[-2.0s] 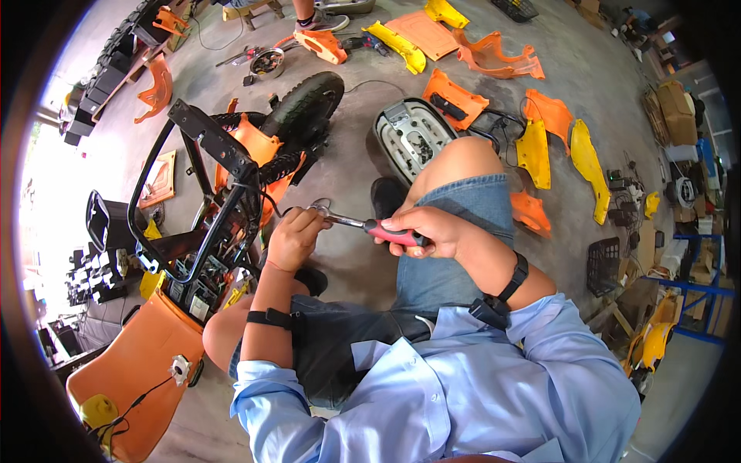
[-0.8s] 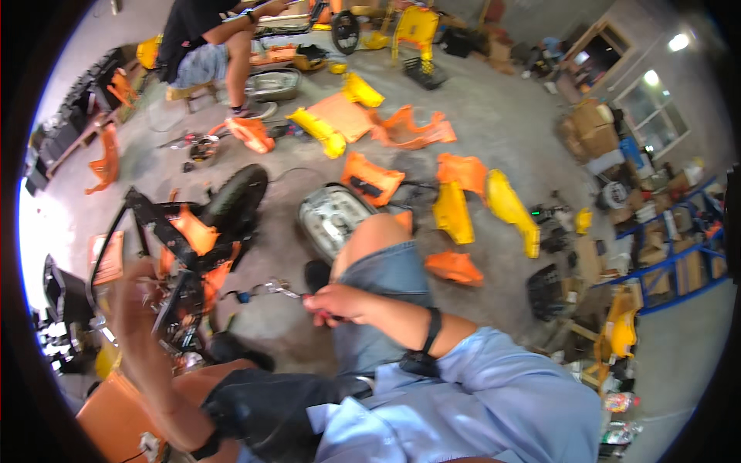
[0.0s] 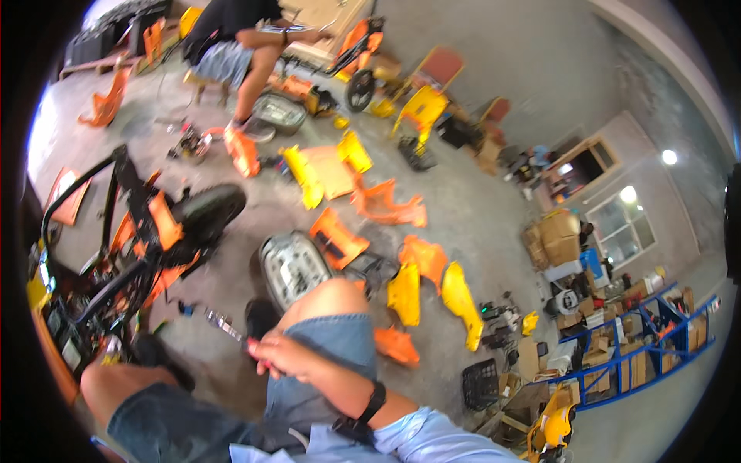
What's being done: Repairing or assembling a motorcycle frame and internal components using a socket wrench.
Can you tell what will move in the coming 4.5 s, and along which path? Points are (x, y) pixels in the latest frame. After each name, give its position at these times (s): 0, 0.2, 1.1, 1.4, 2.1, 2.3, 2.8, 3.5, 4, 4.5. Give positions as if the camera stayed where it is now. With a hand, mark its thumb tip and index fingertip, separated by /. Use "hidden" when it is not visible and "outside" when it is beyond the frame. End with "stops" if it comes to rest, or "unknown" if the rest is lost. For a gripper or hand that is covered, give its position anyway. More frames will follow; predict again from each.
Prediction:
ratchet socket wrench with red and black handle: (245, 341) (248, 341) (255, 328) (248, 336) stops
left hand: (144, 260)/(148, 240) (136, 272)/(142, 250) (208, 334)/(204, 318) (204, 331)/(187, 292) (203, 325)/(191, 298) (203, 325)/(190, 299) stops
right hand: (249, 342)/(256, 358) (256, 345)/(260, 359) (269, 338)/(269, 349) (271, 343)/(263, 351) (272, 345)/(263, 351) (273, 345)/(264, 351) (272, 347)/(265, 355) stops

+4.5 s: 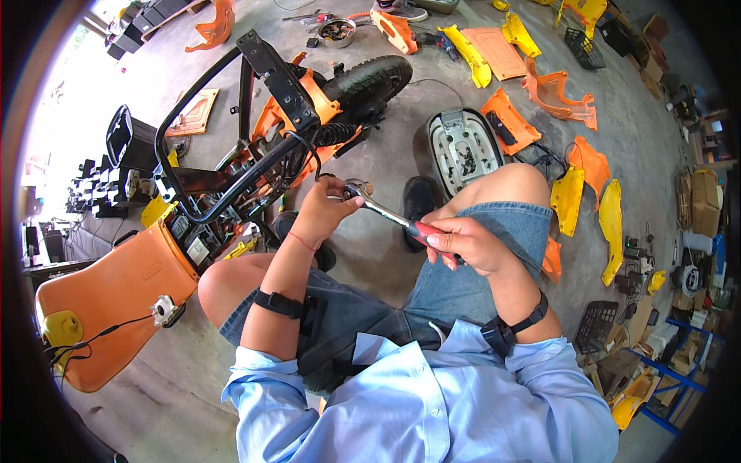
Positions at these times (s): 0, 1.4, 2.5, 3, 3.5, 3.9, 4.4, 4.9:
left hand: (360, 201)/(343, 183) (364, 194)/(346, 182) (362, 194)/(349, 177) (365, 194)/(348, 181) (365, 195)/(350, 184) (362, 196)/(347, 190) (354, 187)/(341, 210) (350, 185)/(333, 210)
right hand: (431, 238)/(421, 244) (434, 232)/(421, 238) (436, 228)/(423, 236) (435, 229)/(423, 237) (432, 235)/(424, 244) (424, 233)/(421, 245) (419, 229)/(419, 233) (416, 230)/(417, 233)

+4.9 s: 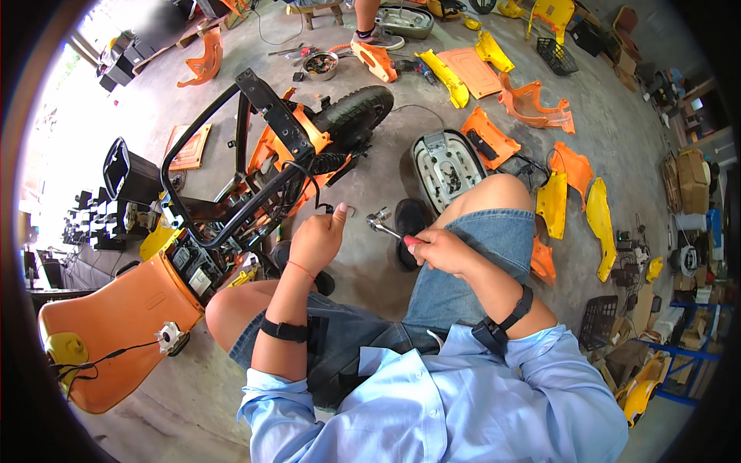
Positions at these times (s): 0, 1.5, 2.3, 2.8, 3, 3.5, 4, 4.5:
ratchet socket wrench with red and black handle: (403, 238) (398, 240) (411, 238) (438, 158) (459, 105) (409, 148) (401, 172) (386, 161)
left hand: (344, 209)/(330, 234) (280, 142)/(269, 144) (297, 138)/(286, 153) (289, 147)/(282, 159) (287, 148)/(279, 162) (271, 148)/(270, 152) (284, 155)/(282, 158) (281, 154)/(280, 155)
right hand: (409, 247)/(410, 250) (392, 240)/(399, 253) (410, 236)/(416, 252) (440, 171)/(445, 165) (446, 144)/(465, 120) (401, 150)/(404, 154) (398, 171)/(398, 170) (384, 152)/(379, 152)

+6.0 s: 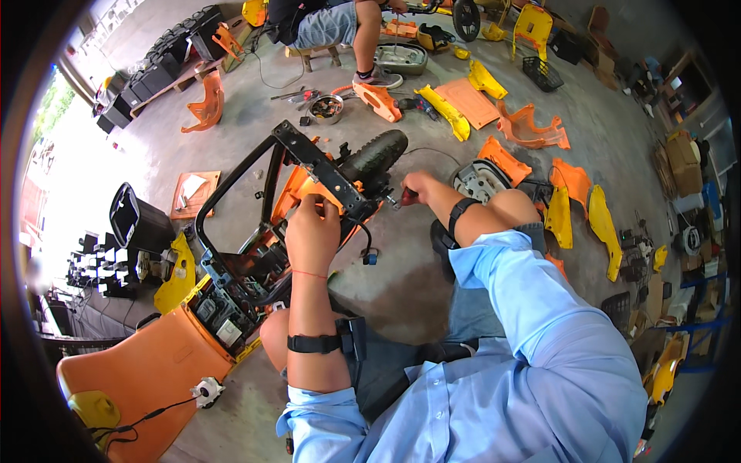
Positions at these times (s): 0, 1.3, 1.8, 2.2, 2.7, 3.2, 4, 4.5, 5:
ratchet socket wrench with red and black handle: (404, 198) (411, 194) (410, 197) (411, 195) (412, 190) (399, 207) (434, 259) (440, 262) (429, 240)
left hand: (328, 202)/(322, 203) (324, 203)/(321, 205) (322, 205)/(319, 207) (317, 206)/(313, 205) (312, 208)/(308, 205) (313, 198)/(309, 196) (424, 252)/(427, 234) (400, 298)/(379, 269) (393, 268)/(383, 262)
right hand: (397, 184)/(396, 185) (410, 180)/(411, 181) (415, 182)/(412, 183) (422, 174)/(416, 176) (418, 173)/(416, 178) (398, 199)/(400, 199) (443, 249)/(431, 248) (451, 248)/(432, 246) (458, 226)/(441, 225)

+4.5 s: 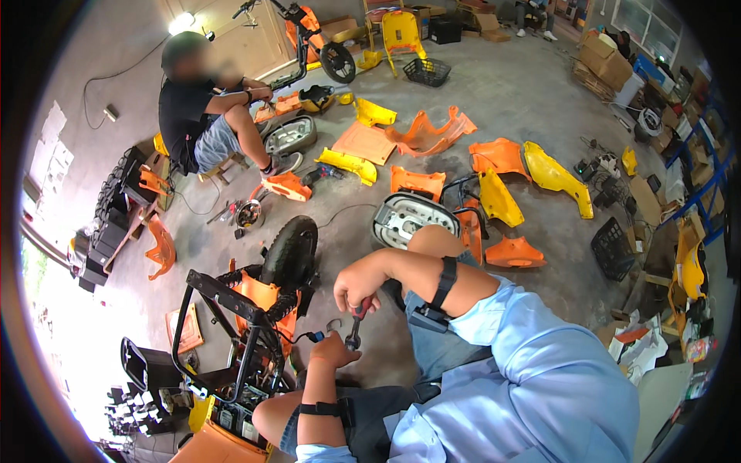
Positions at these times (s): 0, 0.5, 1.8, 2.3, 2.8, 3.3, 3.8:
ratchet socket wrench with red and black handle: (357, 321) (353, 301) (353, 307) (358, 311) stops
left hand: (359, 357)/(333, 339) (341, 335)/(334, 332) (334, 343)/(327, 351) (349, 335)/(338, 335) (351, 338)/(341, 332) (350, 332)/(336, 328) (351, 331)/(340, 333)
right hand: (357, 306)/(347, 310) (359, 284)/(349, 287) (373, 306)/(378, 296) (375, 307)/(375, 300) (374, 312)/(369, 302) stops

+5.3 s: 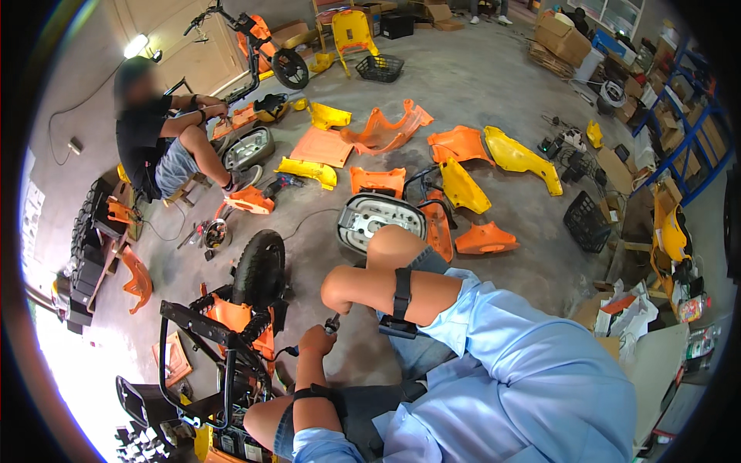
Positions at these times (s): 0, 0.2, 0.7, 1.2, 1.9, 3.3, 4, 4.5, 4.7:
ratchet socket wrench with red and black handle: (337, 316) (337, 317) (336, 319) (335, 319) (343, 309) (340, 299) (349, 300) (331, 293) (332, 289)
left hand: (336, 336)/(321, 333) (335, 336)/(323, 333) (333, 338)/(325, 336) (330, 341)/(319, 332) (335, 337)/(320, 332) (323, 327)/(313, 324) (319, 329)/(313, 327) (278, 340)/(268, 330) (278, 338)/(271, 325)
right hand: (348, 306)/(348, 302) (348, 308)/(348, 303) (347, 312)/(347, 304) (346, 316)/(352, 306) (357, 304)/(356, 296) (355, 296)/(353, 285) (359, 293)/(358, 289) (348, 285)/(352, 282) (349, 283)/(355, 280)

